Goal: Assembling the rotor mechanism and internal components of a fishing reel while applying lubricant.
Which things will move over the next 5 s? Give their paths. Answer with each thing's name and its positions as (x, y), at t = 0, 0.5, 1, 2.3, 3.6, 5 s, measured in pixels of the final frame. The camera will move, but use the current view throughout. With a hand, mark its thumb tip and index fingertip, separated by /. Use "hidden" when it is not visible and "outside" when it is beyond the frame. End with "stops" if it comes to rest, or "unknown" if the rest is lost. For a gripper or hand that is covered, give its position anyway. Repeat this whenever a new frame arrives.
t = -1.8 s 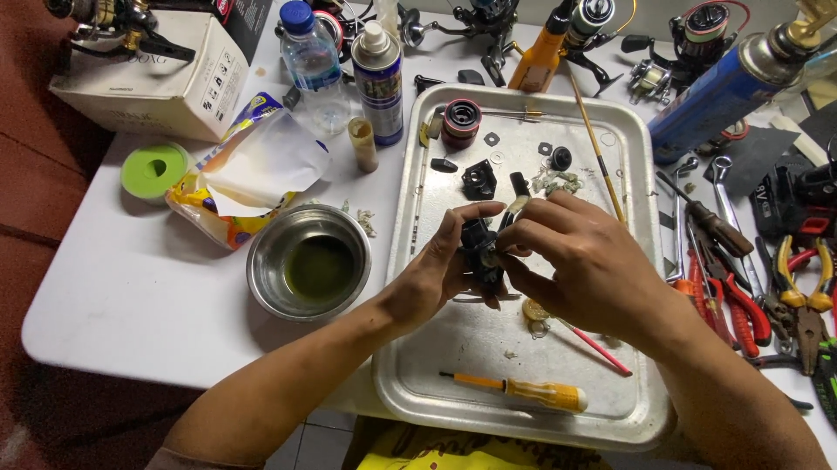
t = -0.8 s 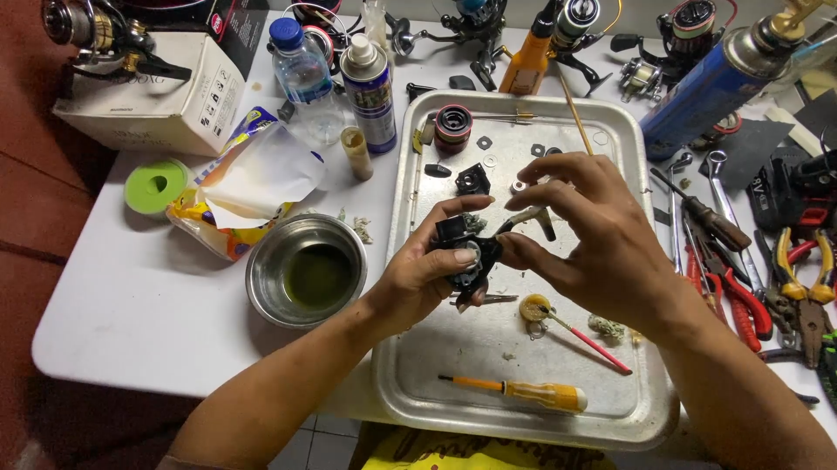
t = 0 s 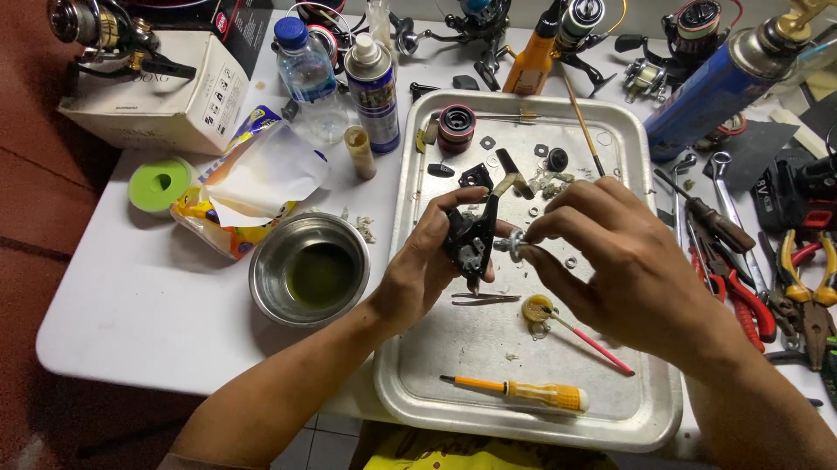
black fishing reel body: (471, 240) (441, 224) (433, 217) (442, 221) (494, 281) (420, 204)
silver drive gear: (515, 244) (477, 336) (482, 341) stops
left hand: (442, 217)/(485, 197) (395, 192)/(453, 175) (382, 184)/(444, 172) (409, 187)/(451, 175) (479, 243)/(515, 224) (373, 176)/(421, 158)
right hand: (528, 254)/(532, 239) (484, 337)/(489, 331) (524, 327)/(520, 302) (571, 274)/(571, 252) (509, 277)/(509, 261) (582, 268)/(577, 264)

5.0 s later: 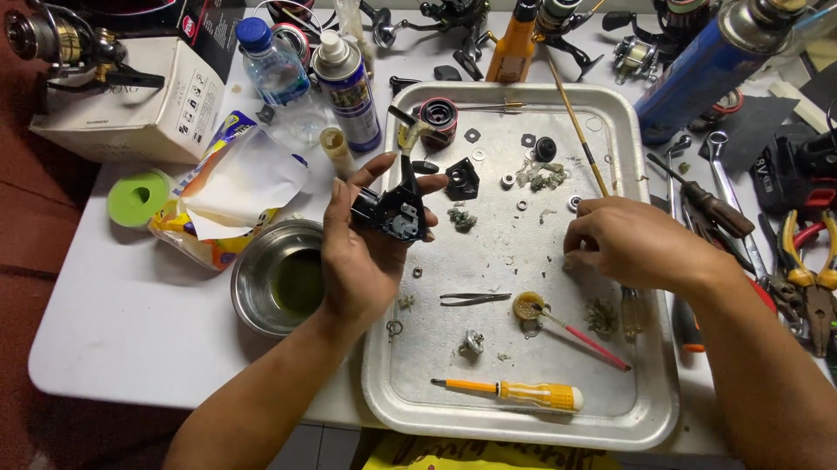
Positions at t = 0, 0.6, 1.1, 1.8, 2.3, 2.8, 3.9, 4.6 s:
black fishing reel body: (395, 210) (388, 200) (375, 195) (325, 178) (344, 184) (365, 194) (400, 211) (446, 249)
left hand: (342, 184)/(393, 161) (341, 177)/(385, 150) (327, 165)/(373, 140) (248, 155)/(315, 125) (275, 159)/(338, 134) (300, 164)/(362, 143) (348, 173)/(402, 162) (402, 205)/(463, 198)
right hand: (572, 263)/(569, 259) (669, 138)/(679, 143) (645, 167)/(656, 160) (639, 175)/(646, 165) (571, 288)/(553, 255) (603, 307)/(608, 293) (553, 315)/(546, 304) (572, 296)/(566, 277)

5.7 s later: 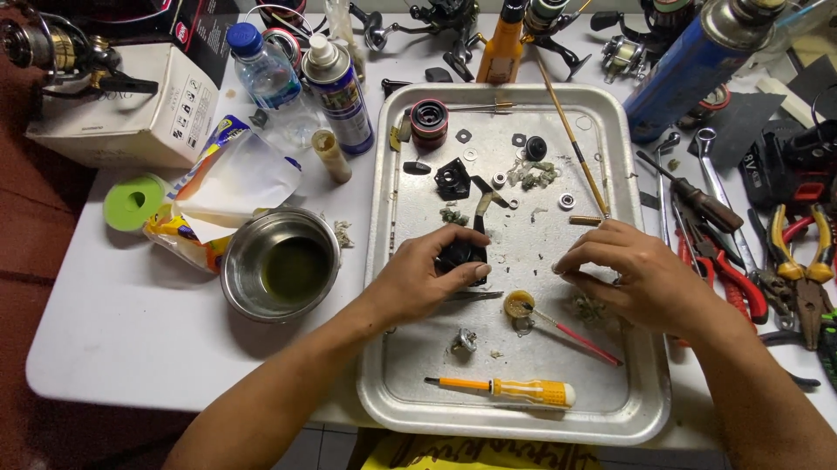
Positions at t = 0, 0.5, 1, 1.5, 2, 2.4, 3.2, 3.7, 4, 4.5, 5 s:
small silver ball bearing: (557, 272) (556, 270) (555, 279) (505, 269) (483, 274) (489, 281) (464, 276) (466, 274) (472, 281) (491, 295) (476, 293)
left hand: (487, 269)/(489, 247) (484, 291)/(485, 254) (477, 294)/(479, 250) (495, 290)/(495, 268) (480, 278)/(482, 269) (488, 283)/(487, 273) (458, 277)/(467, 269) (456, 275)/(454, 273) (472, 288)/(472, 282) (476, 301)/(484, 290) (472, 306)/(479, 317)
right hand: (567, 284)/(560, 274) (569, 287)/(554, 271) (566, 284)/(551, 274) (517, 284)/(502, 257) (490, 281)/(478, 264) (497, 284)/(485, 272) (483, 335)/(486, 257) (511, 308)/(500, 251) (486, 299)/(479, 270) (493, 304)/(488, 287) (485, 328)/(478, 295)

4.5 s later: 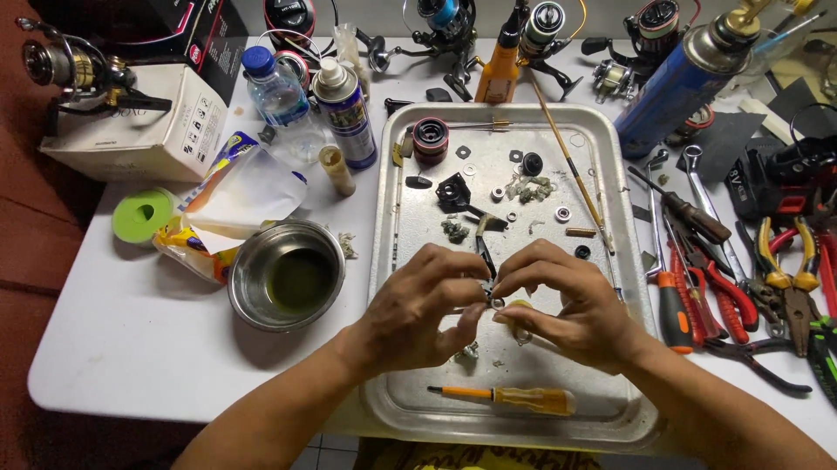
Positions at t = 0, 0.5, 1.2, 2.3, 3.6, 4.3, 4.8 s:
small silver ball bearing: (496, 302) (482, 299) (481, 301) (478, 307) (480, 310) (472, 299) (453, 276)
left hand: (482, 308)/(489, 297) (478, 313)/(485, 323) (469, 297)/(471, 301) (472, 310)/(468, 314) (469, 310)/(468, 314) (459, 302)/(460, 303) (439, 278)/(434, 278)
right hand: (497, 310)/(493, 294) (490, 333)/(484, 302) (531, 333)/(504, 265) (550, 318)/(519, 290) (538, 313)/(511, 275) (558, 247)/(540, 232) (489, 92)/(509, 52)

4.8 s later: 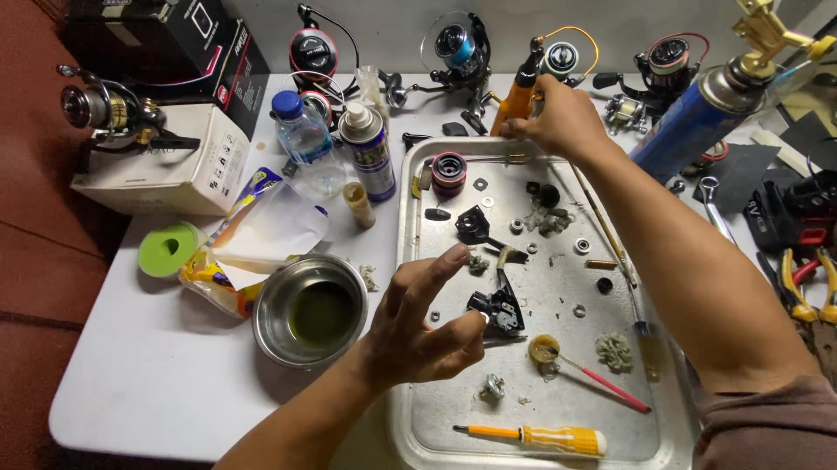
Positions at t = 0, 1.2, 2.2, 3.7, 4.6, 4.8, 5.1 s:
small silver ball bearing: (484, 317) (511, 366) (518, 367) (518, 362) (513, 355) stops
orange oil bottle with black nozzle: (518, 102) (591, 302) (602, 302) stops
left hand: (469, 318)/(466, 320) (494, 371)/(503, 375) (498, 366)/(509, 384) (492, 360)/(512, 378) (492, 352)/(504, 361) stops
right hand: (507, 128)/(526, 90) (568, 291)/(565, 265) (581, 281)/(577, 265) (589, 273)/(581, 267) (587, 273)/(584, 265) stops

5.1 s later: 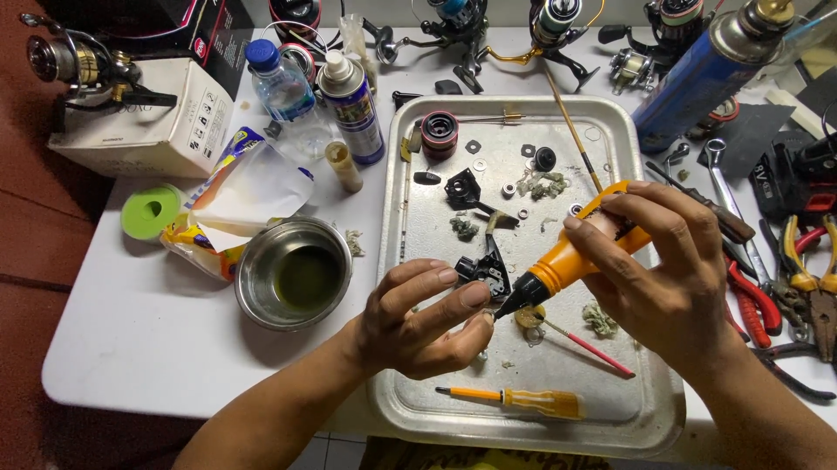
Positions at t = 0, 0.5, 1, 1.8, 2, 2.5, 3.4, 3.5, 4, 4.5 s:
orange oil bottle with black nozzle: (574, 256) (574, 253) (571, 254) (578, 241) (613, 207) (509, 126) stops
left hand: (469, 315)/(481, 321) (468, 313)/(480, 322) (468, 312)/(480, 318) (475, 312)/(481, 321) (474, 312)/(480, 321) (473, 292)/(476, 310) (466, 319)/(470, 320) (467, 320)/(472, 318) stops
right hand: (577, 232)/(573, 223) (580, 229)/(574, 222) (577, 237)/(572, 224) (587, 236)/(586, 207) (588, 221)/(608, 178) (498, 146)/(513, 122) (556, 352)/(508, 255) (570, 355)/(514, 254) (592, 354)/(536, 263) (583, 367)/(523, 265)

